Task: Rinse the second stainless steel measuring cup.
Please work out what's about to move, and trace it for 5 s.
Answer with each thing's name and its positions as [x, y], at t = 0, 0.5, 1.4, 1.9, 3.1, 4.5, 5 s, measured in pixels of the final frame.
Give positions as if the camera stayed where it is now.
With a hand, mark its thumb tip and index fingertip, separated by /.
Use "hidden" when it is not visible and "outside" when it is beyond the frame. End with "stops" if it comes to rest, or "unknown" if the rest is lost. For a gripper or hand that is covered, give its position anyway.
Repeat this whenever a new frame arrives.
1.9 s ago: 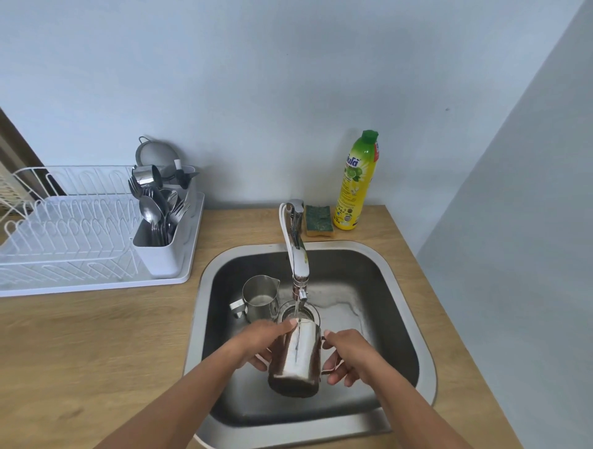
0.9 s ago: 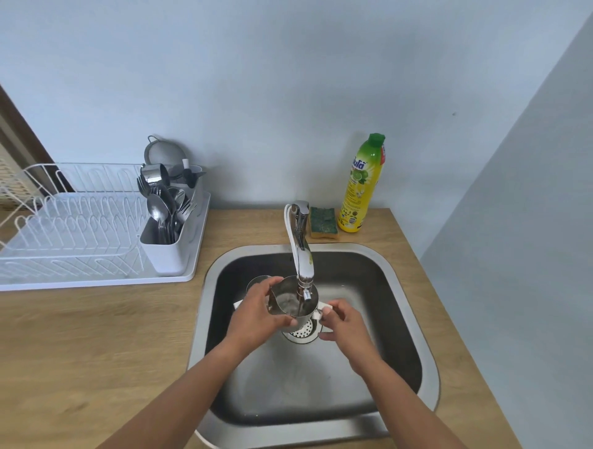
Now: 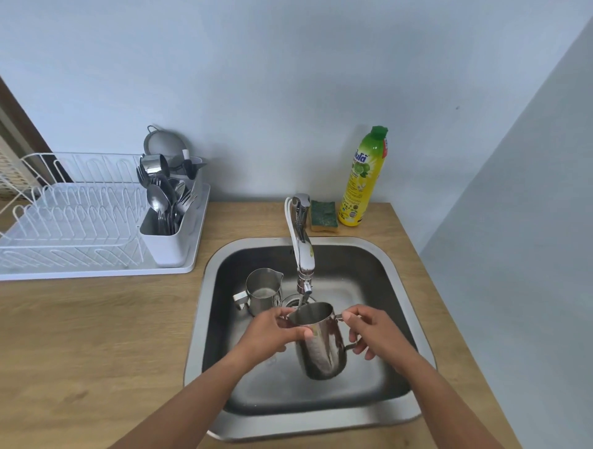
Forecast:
large stainless steel measuring cup: [318, 340] [306, 292] [316, 329] [307, 296] [310, 324] [300, 337] [297, 343]
left hand: [310, 336]/[297, 313] [303, 310]/[290, 270] [312, 330]/[296, 305] [303, 314]/[292, 275] [308, 325]/[291, 300] [299, 307]/[291, 307] [292, 302]/[281, 324]
right hand: [345, 313]/[340, 321] [337, 292]/[331, 292] [345, 306]/[343, 313] [339, 300]/[336, 303] [343, 305]/[339, 309] [336, 314]/[332, 322] [330, 316]/[330, 335]

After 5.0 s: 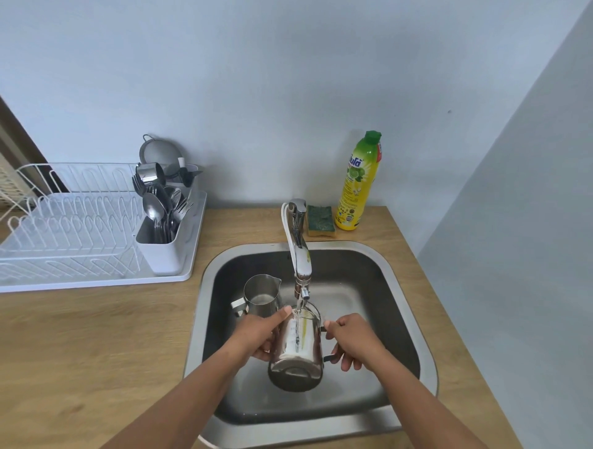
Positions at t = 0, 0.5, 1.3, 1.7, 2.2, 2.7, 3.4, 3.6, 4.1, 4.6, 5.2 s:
large stainless steel measuring cup: [296, 349] [298, 349] [314, 317] [292, 301] [278, 328] [316, 331] [286, 304] [286, 328] [308, 308] [312, 329] [306, 324]
left hand: [291, 308]/[279, 330] [292, 311]/[284, 332] [301, 332]/[297, 302] [288, 321]/[275, 284] [278, 333]/[263, 302] [304, 342]/[292, 314] [286, 318]/[271, 278] [292, 323]/[271, 293] [303, 330]/[288, 295] [309, 344]/[293, 310] [305, 341]/[288, 308]
right hand: [329, 322]/[329, 341] [327, 318]/[328, 337] [332, 301]/[333, 314] [317, 295]/[315, 303] [310, 313]/[304, 321] [340, 313]/[339, 324] [315, 306]/[309, 313] [319, 313]/[313, 322] [334, 307]/[334, 316] [341, 317]/[338, 325] [334, 322]/[331, 329]

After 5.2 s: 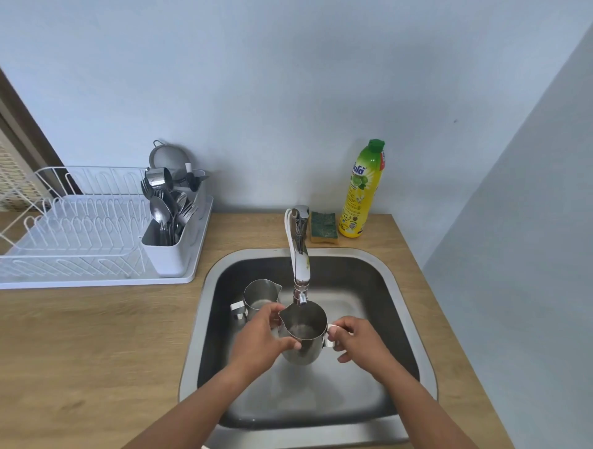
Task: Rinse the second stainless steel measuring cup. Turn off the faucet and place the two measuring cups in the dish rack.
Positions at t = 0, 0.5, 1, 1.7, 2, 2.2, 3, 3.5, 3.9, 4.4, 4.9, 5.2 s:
large stainless steel measuring cup: [304, 331] [311, 331] [305, 321] [302, 328] [295, 340] [295, 344] [309, 339] [314, 347] [326, 339] [340, 340] [341, 326] [345, 311]
small stainless steel measuring cup: [260, 297] [260, 297] [260, 297] [260, 297] [260, 297] [260, 297] [260, 297] [260, 297] [262, 304] [256, 315] [268, 321] [272, 317]
left hand: [303, 348]/[287, 313] [310, 339]/[291, 307] [301, 332]/[286, 300] [298, 334]/[282, 307] [295, 318]/[281, 305] [294, 316]/[284, 319] [294, 228]/[309, 203] [282, 244]/[304, 216] [249, 304]/[239, 283] [249, 319]/[251, 331] [266, 328]/[260, 337] [254, 336]/[254, 326]
right hand: [333, 329]/[330, 336] [340, 318]/[337, 323] [332, 316]/[332, 319] [330, 317]/[330, 317] [327, 319]/[324, 326] [327, 323]/[321, 332] [342, 344]/[337, 344] [348, 341]/[344, 354] [363, 329]/[355, 340] [364, 326]/[357, 333] [339, 323]/[349, 344] [339, 344]/[335, 340]

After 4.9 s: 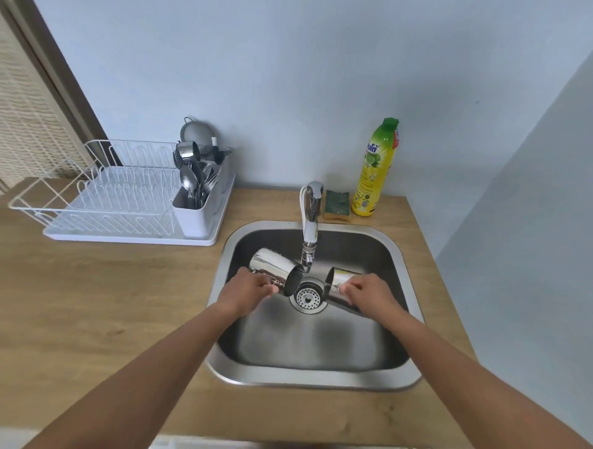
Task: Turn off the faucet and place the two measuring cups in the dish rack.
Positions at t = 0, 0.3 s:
left hand: [276, 286]/[271, 294] [265, 292]/[266, 285]
right hand: [343, 286]/[349, 303] [342, 306]/[339, 303]

